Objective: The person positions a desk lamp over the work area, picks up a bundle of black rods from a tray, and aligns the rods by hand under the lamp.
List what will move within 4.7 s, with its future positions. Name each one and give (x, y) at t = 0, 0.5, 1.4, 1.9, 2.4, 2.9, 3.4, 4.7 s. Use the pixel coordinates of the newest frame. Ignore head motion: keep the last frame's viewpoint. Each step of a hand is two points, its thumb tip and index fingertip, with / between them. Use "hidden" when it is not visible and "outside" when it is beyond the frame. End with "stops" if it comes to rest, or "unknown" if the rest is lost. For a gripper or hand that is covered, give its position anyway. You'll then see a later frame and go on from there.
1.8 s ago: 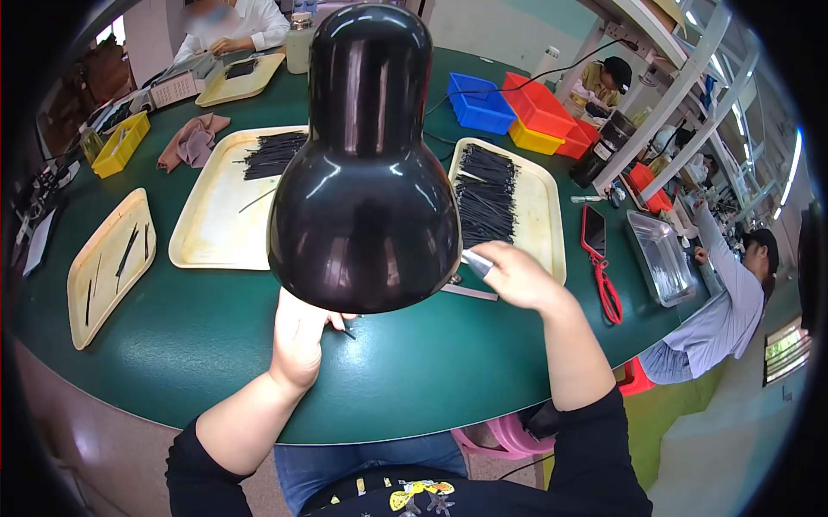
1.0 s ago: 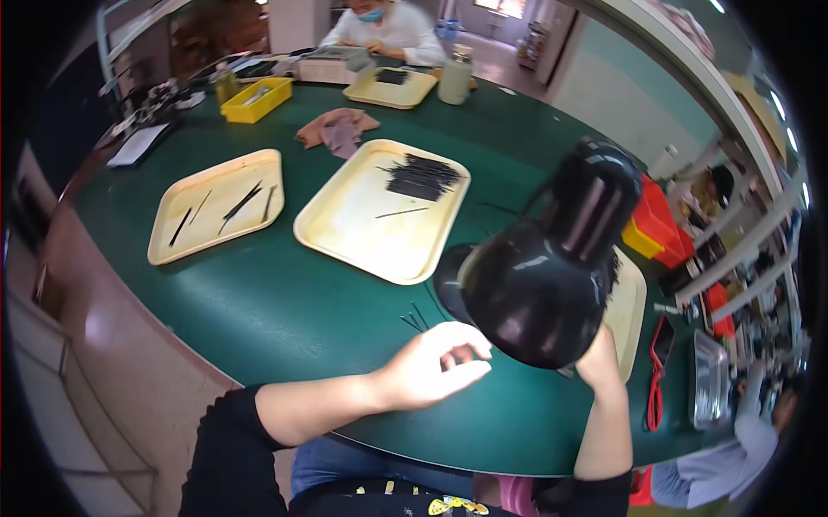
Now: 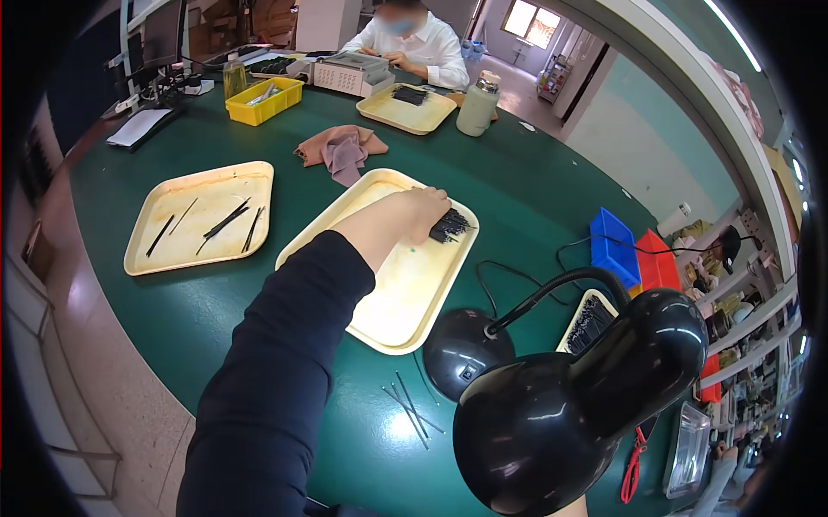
bundle of thin black rods: (448, 225) (444, 236) (375, 474) (393, 475) (413, 475) (446, 498) (416, 493) (414, 501)
left hand: (414, 235)/(443, 208) (406, 246)/(419, 231) (403, 486)/(397, 478) (385, 482)/(403, 467) (430, 477)/(421, 473) (471, 478)/(472, 477) (449, 460)/(458, 456) (445, 465)/(455, 456)
right hand: (539, 433)/(544, 414) (532, 433)/(538, 415) (437, 509)/(449, 481) (382, 509)/(346, 490) (496, 458)/(483, 436) (490, 468)/(485, 465) (530, 458)/(522, 422) (503, 459)/(487, 452)

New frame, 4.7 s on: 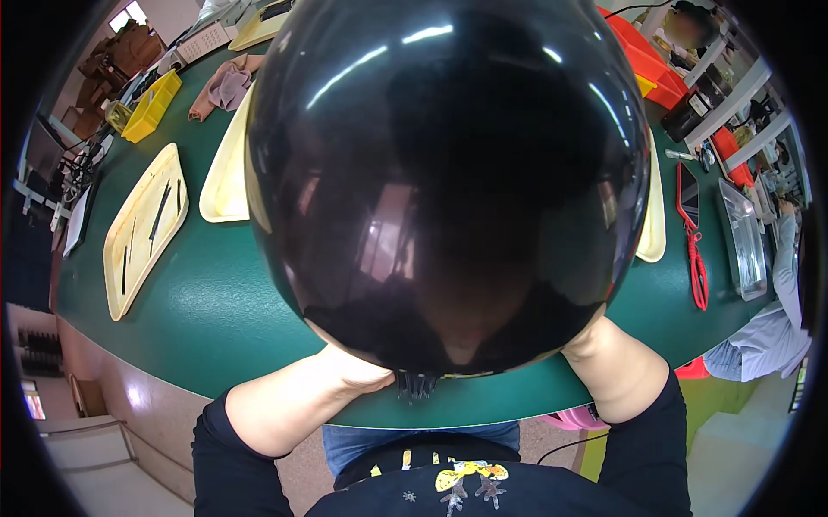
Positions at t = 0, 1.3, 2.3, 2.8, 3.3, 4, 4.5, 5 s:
left hand: (434, 317)/(453, 302) (438, 314)/(440, 314) (434, 302)/(447, 304) (430, 324)/(444, 338) (421, 310)/(435, 317) (430, 307)/(434, 320) (434, 324)/(453, 331) (420, 321)/(432, 334)
right hand: (508, 280)/(479, 276) (509, 262)/(511, 271) (505, 268)/(491, 247) (498, 285)/(475, 250) (499, 290)/(484, 271) (504, 282)/(496, 274) (490, 334)/(454, 294) (513, 241)/(474, 241)

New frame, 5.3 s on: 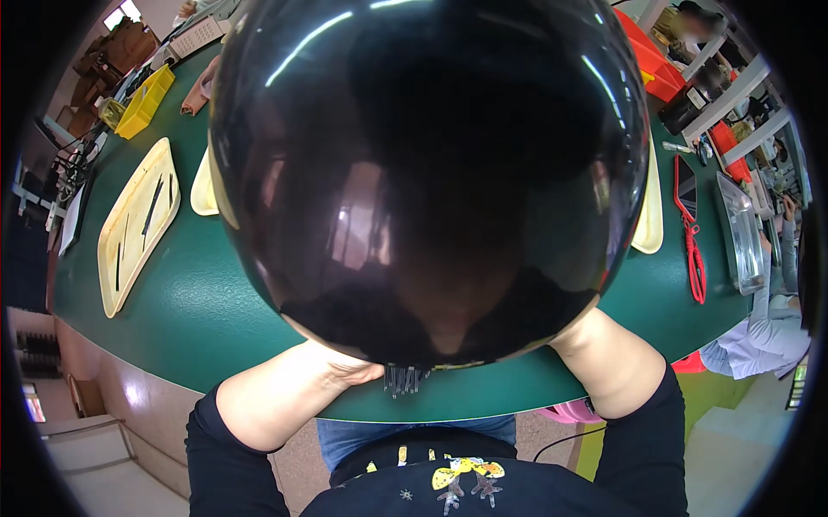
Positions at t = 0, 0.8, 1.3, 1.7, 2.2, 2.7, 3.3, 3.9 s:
left hand: (414, 313)/(429, 319) (421, 310)/(442, 313) (425, 295)/(435, 293) (420, 295)/(424, 304) (418, 292)/(423, 307) (422, 311)/(439, 322) (427, 310)/(423, 307) (434, 309)/(452, 309)
right hand: (450, 292)/(429, 292) (493, 239)/(475, 264) (484, 240)/(474, 246) (487, 255)/(490, 252) (499, 261)/(496, 252) (459, 311)/(445, 288) (487, 243)/(475, 249) (481, 235)/(468, 263)

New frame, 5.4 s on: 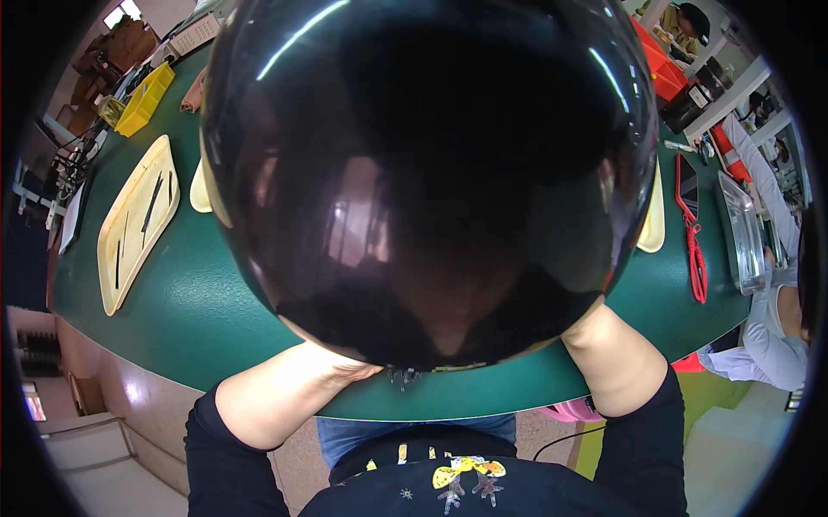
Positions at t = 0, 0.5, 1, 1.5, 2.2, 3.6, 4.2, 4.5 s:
bundle of thin black rods: (402, 376) (403, 371) (404, 371) (407, 372) (423, 359) (404, 376) stops
left hand: (424, 306)/(430, 310) (418, 291)/(421, 299) (417, 291)/(424, 299) (416, 301)/(430, 292) (474, 370)/(478, 362) (420, 296)/(432, 318) (418, 307)/(429, 327) (413, 313)/(421, 339)
right hand: (479, 263)/(467, 258) (499, 260)/(489, 244) (495, 250)/(486, 245) (497, 230)/(469, 247) (559, 163)/(582, 144) (487, 258)/(483, 242) (490, 250)/(476, 246) (484, 265)/(472, 239)

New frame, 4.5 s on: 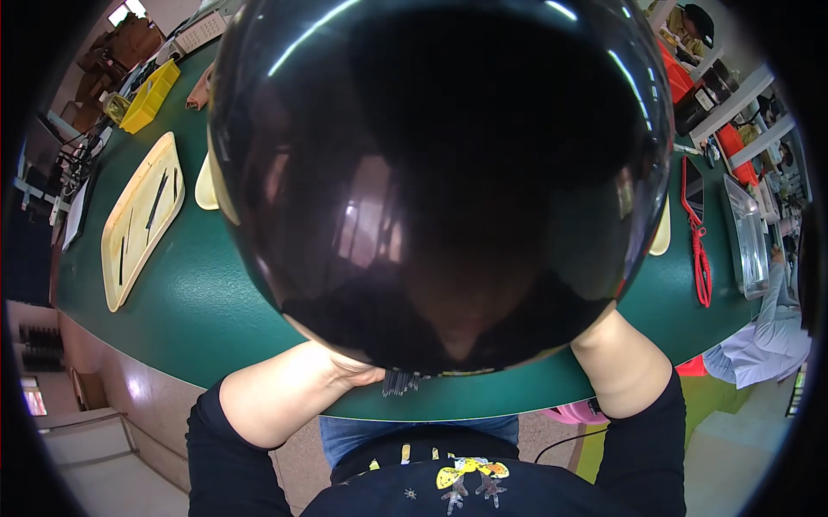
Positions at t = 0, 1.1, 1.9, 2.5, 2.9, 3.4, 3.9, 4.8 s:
left hand: (415, 315)/(423, 341) (414, 295)/(437, 295) (427, 303)/(447, 295) (437, 308)/(458, 316) (423, 300)/(435, 312) (420, 297)/(429, 309) (423, 307)/(440, 320) (437, 314)/(462, 314)
right hand: (487, 268)/(476, 241) (525, 259)/(497, 231) (517, 234)/(473, 256) (466, 290)/(455, 288) (495, 260)/(488, 258) (492, 261)/(493, 256) (472, 308)/(458, 284) (463, 289)/(457, 292)

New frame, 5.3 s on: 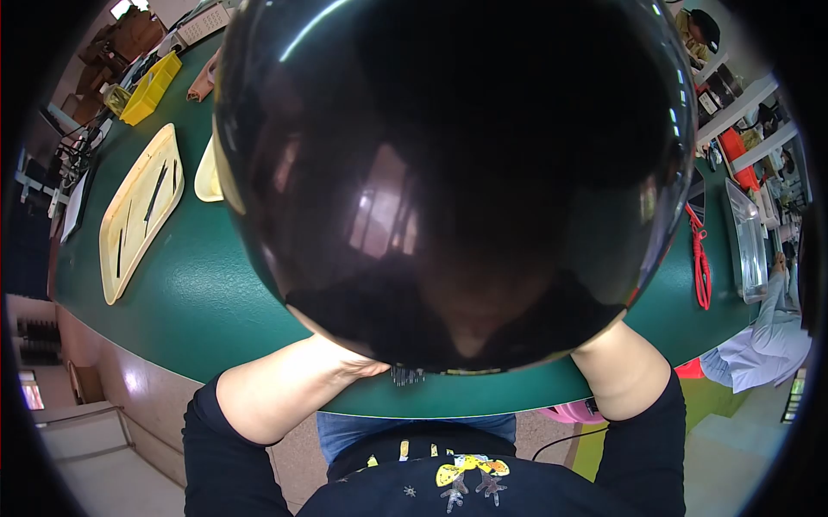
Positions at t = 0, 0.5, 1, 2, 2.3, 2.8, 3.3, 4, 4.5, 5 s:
bundle of thin black rods: (408, 375) (411, 375) (406, 373) (413, 376) (414, 375) (416, 374) (396, 351) (388, 349) stops
left hand: (433, 300)/(446, 288) (426, 304)/(441, 312) (432, 296)/(438, 293) (429, 303)/(443, 303) (440, 333)/(446, 330) (439, 313)/(450, 321) (443, 273)/(460, 256) (425, 272)/(441, 267) (419, 291)/(432, 291) (417, 289)/(430, 290)
right hand: (509, 238)/(492, 256) (498, 268)/(482, 266) (507, 251)/(496, 249) (488, 250)/(475, 257) (512, 222)/(488, 246) (465, 289)/(460, 290) (495, 286)/(499, 164) (462, 296)/(511, 138) (474, 313)/(504, 158) (458, 317)/(486, 165)

